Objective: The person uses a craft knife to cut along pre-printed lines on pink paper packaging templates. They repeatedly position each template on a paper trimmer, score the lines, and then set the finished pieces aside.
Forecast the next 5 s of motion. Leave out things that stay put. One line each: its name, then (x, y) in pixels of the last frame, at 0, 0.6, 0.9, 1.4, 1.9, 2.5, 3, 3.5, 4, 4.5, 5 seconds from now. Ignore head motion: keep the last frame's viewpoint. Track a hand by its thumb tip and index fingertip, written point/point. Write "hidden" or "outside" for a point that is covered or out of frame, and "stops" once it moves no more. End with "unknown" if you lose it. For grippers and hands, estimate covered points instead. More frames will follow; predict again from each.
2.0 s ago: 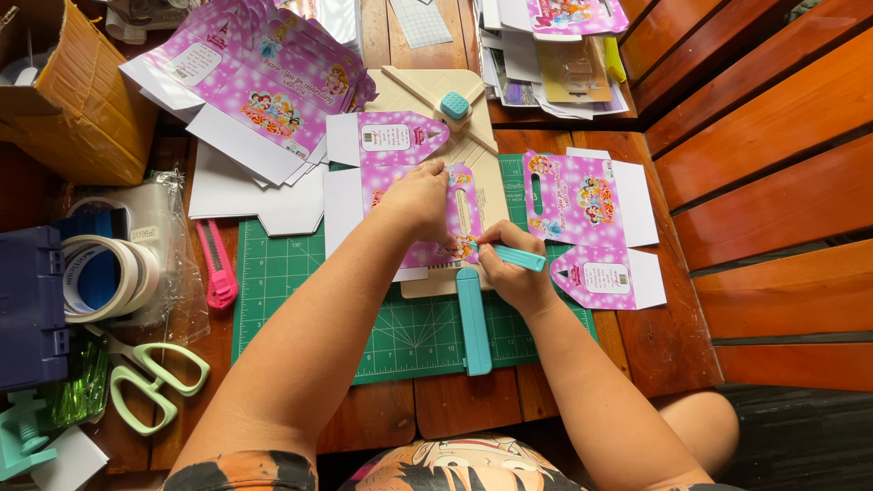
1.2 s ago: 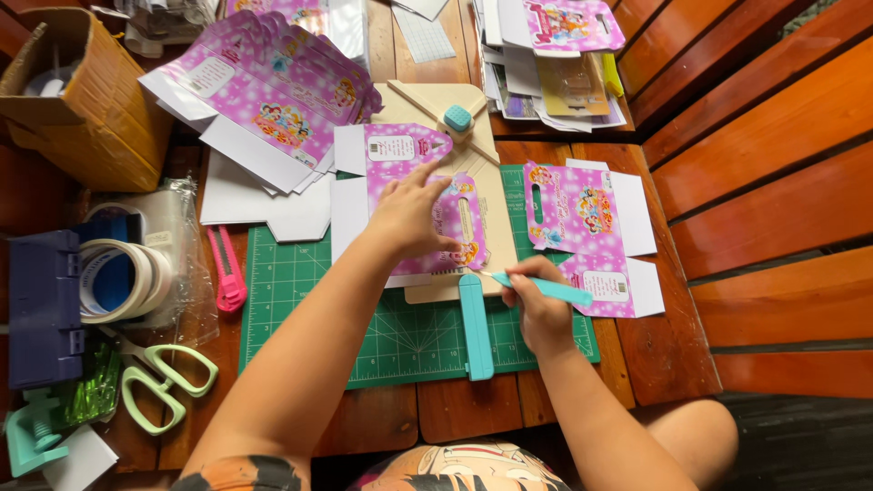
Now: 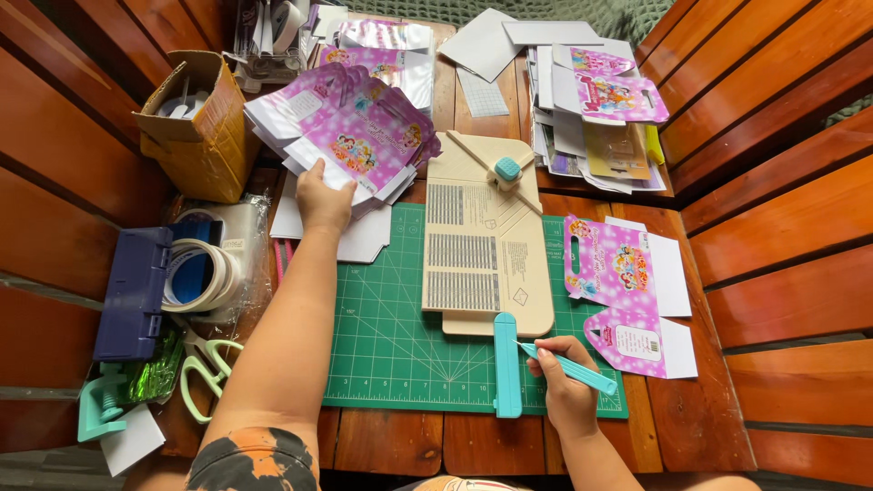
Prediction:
teal scoring tool: (570, 368) (566, 372) (567, 372) (568, 373) (566, 376) (569, 371) (555, 256) (538, 257) stops
pink princess box template: (628, 289) (628, 289) (628, 289) (629, 262) (424, 261) (417, 264) (433, 259) stops
left hand: (355, 180)/(319, 159) (536, 213)/(522, 199) (591, 255)/(549, 230) (593, 215)/(592, 216) (416, 181)/(435, 181) (467, 294)/(468, 235) (487, 295)/(486, 234) stops
right hand: (542, 348)/(537, 348) (538, 353)/(531, 351) (539, 354)/(533, 352) (541, 353)/(535, 354) (539, 357)/(533, 355) (541, 349)/(537, 348) (532, 242)/(529, 238) (520, 243)/(515, 241) stops

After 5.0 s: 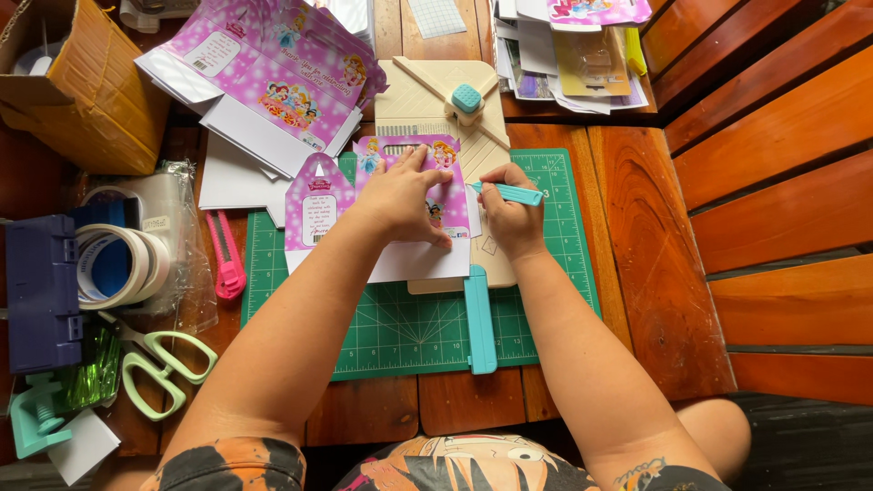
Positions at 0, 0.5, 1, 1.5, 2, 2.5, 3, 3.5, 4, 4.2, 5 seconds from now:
teal scoring tool: (507, 194) (505, 194) (504, 199) (511, 231) (517, 252) (545, 261) (530, 268) (529, 262) (527, 261) (528, 261) (538, 260)
pink princess box template: (390, 211) (390, 211) (390, 211) (390, 211) (389, 211) (401, 228) (431, 234) stops
left hand: (455, 249)/(453, 176) (453, 250)/(458, 181) (453, 248)/(459, 181) (452, 248)/(458, 181) (453, 249)/(458, 181) (446, 201)/(441, 171) (454, 187)/(447, 161) (460, 255)/(455, 162) (463, 253)/(457, 160) (461, 254)/(455, 160) (455, 255)/(457, 155)
right hand: (486, 183)/(479, 183) (486, 185)/(479, 184) (488, 196)/(480, 193) (492, 227)/(483, 223) (495, 247)/(486, 244) (519, 242)/(515, 238) (508, 247)/(504, 245) (508, 244)/(504, 241) (507, 243)/(504, 241) (509, 242)/(505, 240) (518, 242)/(516, 234)

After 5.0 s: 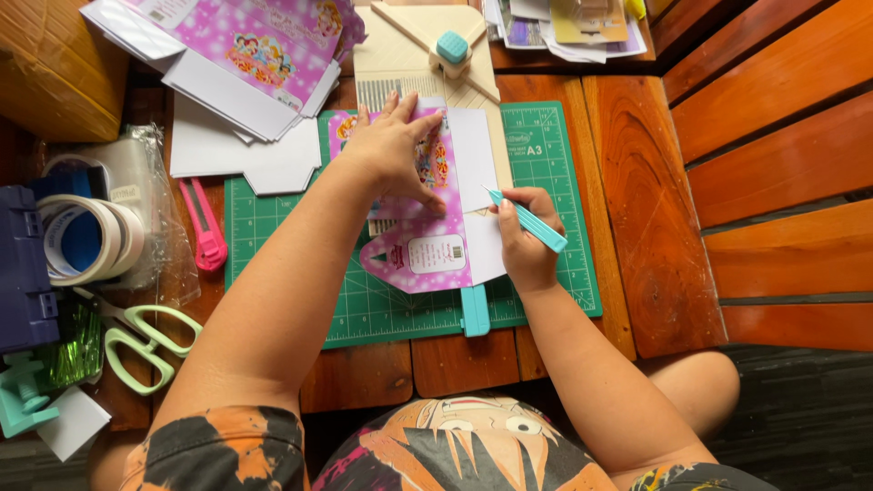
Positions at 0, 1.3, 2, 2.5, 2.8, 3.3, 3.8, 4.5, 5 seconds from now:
teal scoring tool: (528, 220) (486, 114) (482, 115) (490, 149) (495, 177) (503, 225) (510, 231) (507, 250) (515, 294)
right hand: (507, 202)/(505, 193) (463, 107)/(459, 105) (468, 111)/(460, 108) (473, 144)/(465, 141) (477, 174)/(469, 170) (482, 220)/(475, 214) (485, 219)/(479, 218) (485, 238)/(478, 236) (491, 280)/(483, 278)

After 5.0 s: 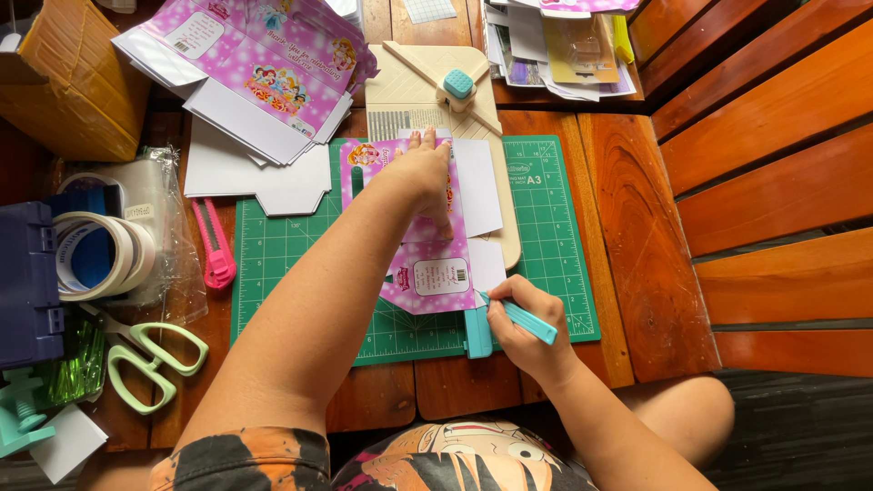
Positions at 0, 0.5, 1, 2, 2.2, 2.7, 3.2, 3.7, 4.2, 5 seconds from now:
teal scoring tool: (520, 316) (524, 339) (587, 289) (557, 216) (558, 216) (560, 216) (560, 216) (558, 217) (514, 180) (500, 182)
left hand: (453, 240)/(444, 145) (452, 242)/(445, 144) (448, 216)/(371, 141) (458, 220)/(443, 162) (460, 220)/(451, 162) (455, 224)/(451, 165) stops
right hand: (496, 302)/(488, 300) (499, 323)/(492, 323) (560, 266)/(558, 264) (534, 199)/(534, 195) (535, 201)/(535, 196) (537, 199)/(538, 195) (537, 199)/(538, 196) (537, 201)/(537, 197) (489, 170)/(485, 166) (479, 178)/(472, 175)

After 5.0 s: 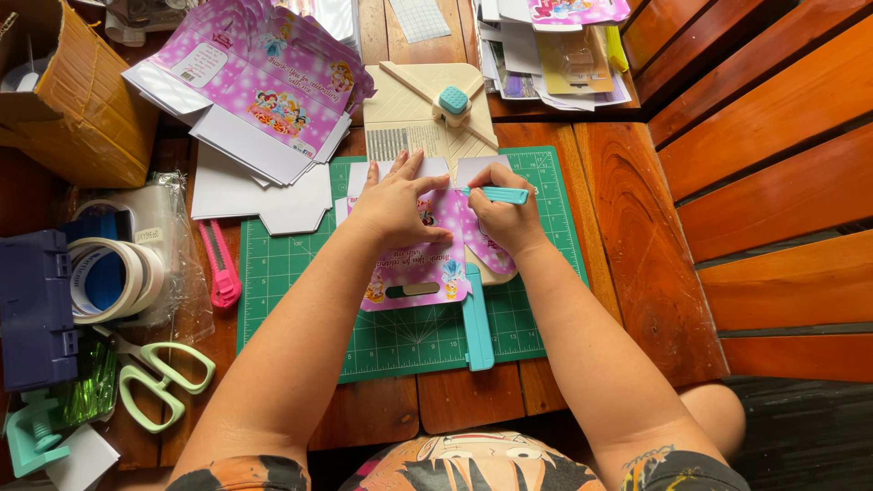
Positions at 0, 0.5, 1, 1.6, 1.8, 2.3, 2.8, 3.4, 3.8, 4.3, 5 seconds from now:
teal scoring tool: (496, 194) (505, 227) (510, 248) (582, 236) (588, 242) (570, 254) (562, 263) stops
pink princess box template: (428, 228) (426, 227) (426, 226) (429, 234) (439, 236) (448, 243) (443, 247) stops
left hand: (452, 238)/(449, 180) (453, 238)/(448, 180) (455, 239)/(449, 180) (440, 218)/(432, 185) (434, 223)/(400, 192) (453, 231)/(438, 186) (452, 254)/(442, 172) (455, 260)/(441, 170) stops
right hand: (476, 191)/(469, 188) (485, 226)/(475, 220) (488, 245)/(479, 240) (556, 220)/(553, 216) (565, 225)/(563, 221) (546, 235)/(546, 230) (537, 246)/(535, 245) stops

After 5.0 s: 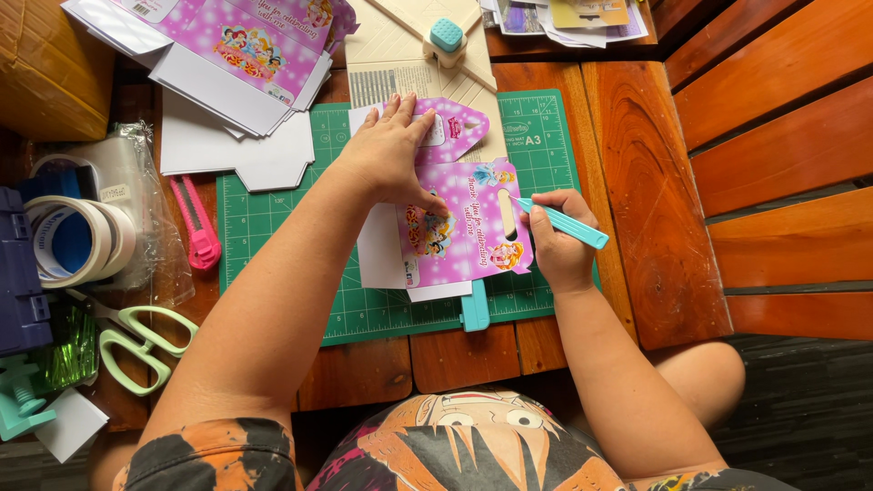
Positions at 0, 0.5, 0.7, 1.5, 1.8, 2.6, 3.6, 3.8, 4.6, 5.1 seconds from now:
teal scoring tool: (562, 221) (564, 221) (563, 221) (565, 219) (579, 192) (485, 113) (482, 108) (481, 108) (491, 151) (495, 171)
left hand: (448, 217)/(432, 113) (447, 215)/(432, 113) (447, 216)/(432, 113) (449, 217)/(433, 113) (450, 219)/(436, 112) (448, 221)/(429, 107) (436, 199)/(439, 109) (429, 192)/(438, 109) stops
right hand: (535, 204)/(533, 201) (536, 205)/(534, 202) (536, 205)/(534, 202) (537, 205)/(534, 202) (551, 170)/(551, 164) (464, 101)/(461, 98) (459, 103)/(455, 97) (461, 105)/(454, 98) (470, 148)/(463, 141) (473, 166)/(465, 160)

